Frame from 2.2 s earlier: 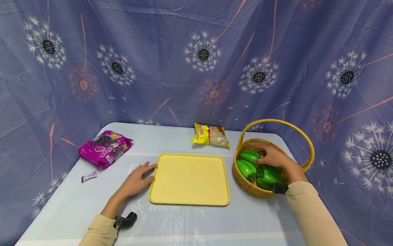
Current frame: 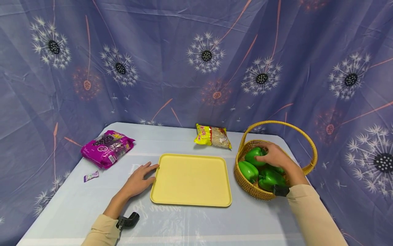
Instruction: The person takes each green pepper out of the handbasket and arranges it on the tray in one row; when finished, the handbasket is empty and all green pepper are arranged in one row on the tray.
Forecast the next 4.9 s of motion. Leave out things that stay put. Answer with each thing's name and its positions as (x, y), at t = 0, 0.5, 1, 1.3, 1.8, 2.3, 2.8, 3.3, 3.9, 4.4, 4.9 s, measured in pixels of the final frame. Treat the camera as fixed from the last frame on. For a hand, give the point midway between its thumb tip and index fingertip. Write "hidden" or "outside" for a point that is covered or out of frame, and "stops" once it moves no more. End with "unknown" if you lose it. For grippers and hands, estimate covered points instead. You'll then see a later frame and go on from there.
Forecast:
green bell pepper: (255, 156) (256, 154) (256, 152) (255, 151) (249, 151) (238, 151) (228, 151) (218, 150) (206, 150) (196, 151) (185, 151)
right hand: (256, 152) (255, 150) (255, 149) (252, 148) (246, 147) (234, 149) (224, 149) (213, 149) (201, 149) (191, 151) (181, 151)

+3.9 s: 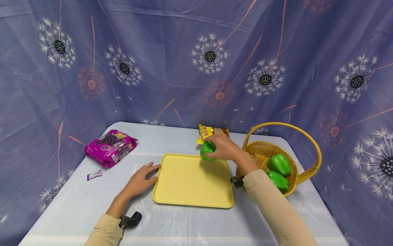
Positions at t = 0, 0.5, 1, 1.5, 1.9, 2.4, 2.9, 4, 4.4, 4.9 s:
green bell pepper: (209, 151) (198, 152) (188, 152) (177, 152) (171, 153) stops
right hand: (204, 150) (193, 151) (183, 151) (172, 151) (165, 152) (164, 151) (169, 147) (212, 144) (227, 145) (244, 147)

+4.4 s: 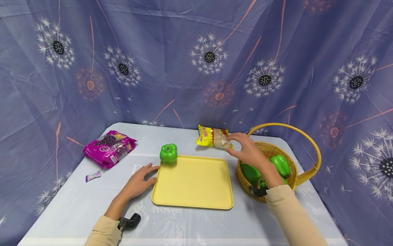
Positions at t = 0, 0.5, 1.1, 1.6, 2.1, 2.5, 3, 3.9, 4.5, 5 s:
green bell pepper: (280, 165) (280, 165) (280, 165) (278, 166) (278, 167) (275, 163) (269, 154) (261, 154) (249, 156) (236, 153)
right hand: (226, 146) (244, 148) (265, 144) (270, 156) (275, 163) (272, 157) (269, 149) (264, 151) (254, 155) (240, 154)

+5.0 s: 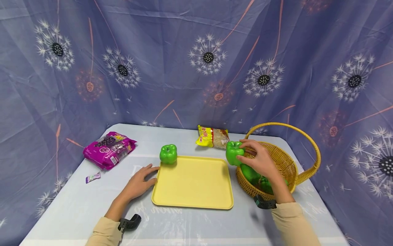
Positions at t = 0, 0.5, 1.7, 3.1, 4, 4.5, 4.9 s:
green bell pepper: (235, 153) (223, 153) (199, 154) (185, 155) stops
right hand: (240, 153) (227, 155) (202, 156) (189, 158) (220, 152) (238, 156) (244, 163)

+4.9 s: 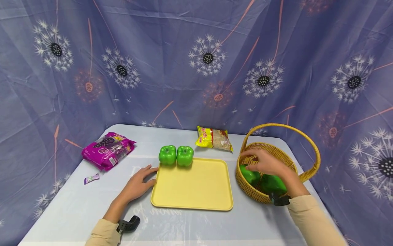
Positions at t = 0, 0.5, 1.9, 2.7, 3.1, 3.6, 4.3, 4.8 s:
green bell pepper: (249, 174) (250, 174) (253, 152) (244, 147) (235, 146) (224, 148) (212, 154) (205, 156)
right hand: (244, 164) (248, 176) (257, 144) (249, 138) (240, 138) (229, 139) (215, 146) (211, 148)

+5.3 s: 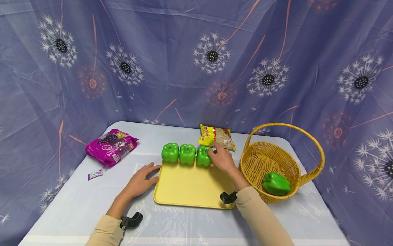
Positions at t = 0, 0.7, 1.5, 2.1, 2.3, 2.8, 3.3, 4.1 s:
green bell pepper: (276, 184) (276, 184) (276, 184) (276, 184) (276, 184) (276, 184) (276, 183) (264, 159)
right hand: (209, 148) (213, 148) (234, 153) (251, 161) (254, 163) (262, 177) (269, 181) (263, 157)

